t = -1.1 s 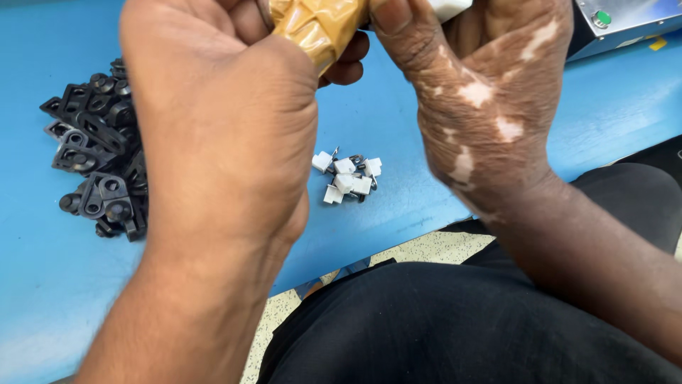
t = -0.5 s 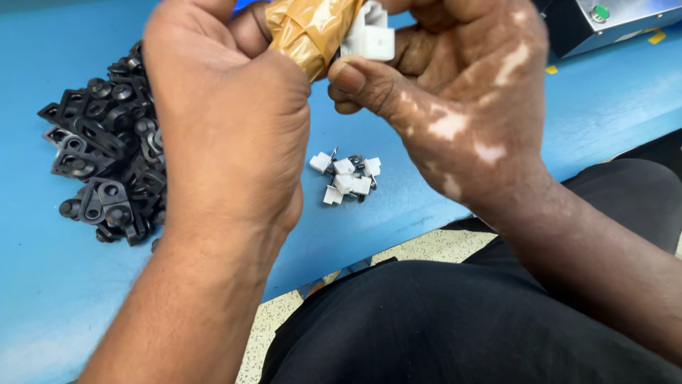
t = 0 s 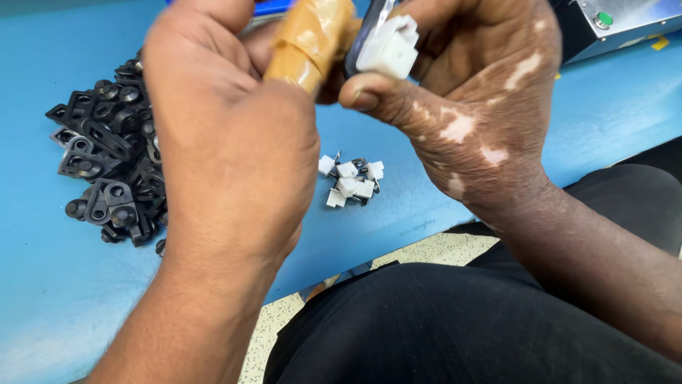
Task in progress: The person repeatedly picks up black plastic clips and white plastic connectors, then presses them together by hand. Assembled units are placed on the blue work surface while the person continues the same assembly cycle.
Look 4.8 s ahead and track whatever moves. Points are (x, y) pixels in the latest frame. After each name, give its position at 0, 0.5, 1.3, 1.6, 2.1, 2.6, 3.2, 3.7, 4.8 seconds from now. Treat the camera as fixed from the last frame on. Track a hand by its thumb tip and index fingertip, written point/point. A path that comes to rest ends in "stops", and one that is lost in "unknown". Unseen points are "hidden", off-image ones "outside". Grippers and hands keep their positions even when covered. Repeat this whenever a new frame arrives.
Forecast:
tool wrapped in tan tape: (309, 43) (191, 134) (252, 136) (261, 97) (258, 77) (288, 57) (325, 68) (284, 60) (305, 51)
white plastic connector: (326, 165) (326, 165) (318, 121) (321, 56) (342, 68) (380, 26) (410, 37) (438, 25) (344, 80)
black plastic clip: hidden hidden (285, 137) (316, 96) (311, 83) (333, 63) (357, 91) (357, 39) hidden
left hand: (303, 109)/(322, 29) (192, 129)/(173, 111) (260, 132)/(264, 103) (265, 114)/(279, 59) (275, 65)/(298, 60) (294, 90)/(294, 36) (349, 36)/outside (326, 27)/outside (307, 44)/outside

